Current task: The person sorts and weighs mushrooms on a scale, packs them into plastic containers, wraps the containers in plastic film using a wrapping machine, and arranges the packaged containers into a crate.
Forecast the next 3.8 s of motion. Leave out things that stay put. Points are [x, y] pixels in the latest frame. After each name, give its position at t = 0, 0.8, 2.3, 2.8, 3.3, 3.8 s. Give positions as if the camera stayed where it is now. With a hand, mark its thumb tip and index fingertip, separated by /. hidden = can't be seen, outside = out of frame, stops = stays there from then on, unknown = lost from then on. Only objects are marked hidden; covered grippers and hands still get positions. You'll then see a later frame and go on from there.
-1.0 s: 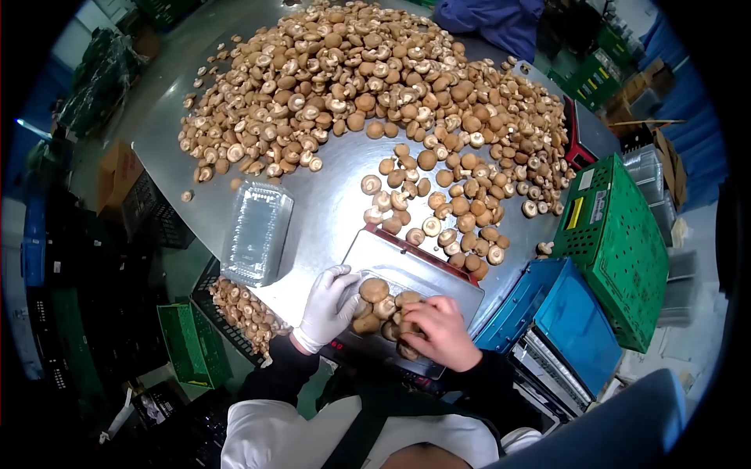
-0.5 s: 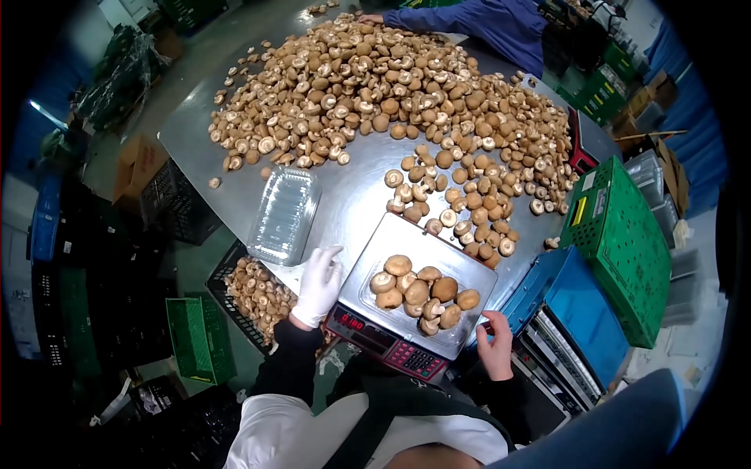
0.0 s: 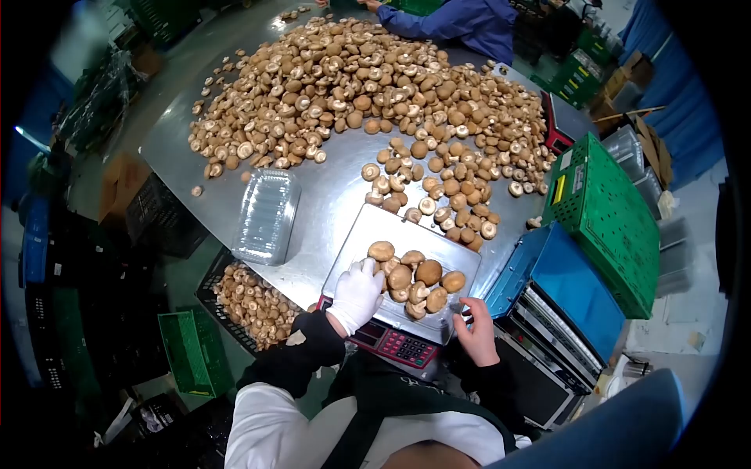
round tan mushroom: [379, 283] [321, 282] [379, 291] stops
left hand: [379, 296]/[378, 278] [313, 285]/[317, 271] [379, 298]/[378, 281] [411, 297]/[419, 278] [337, 288]/[336, 270] [291, 289]/[271, 270]
right hand: [459, 317]/[464, 301] [452, 237]/[456, 233] [410, 297]/[421, 268] [437, 312]/[443, 290] [477, 244]/[477, 237] [477, 254]/[480, 250]

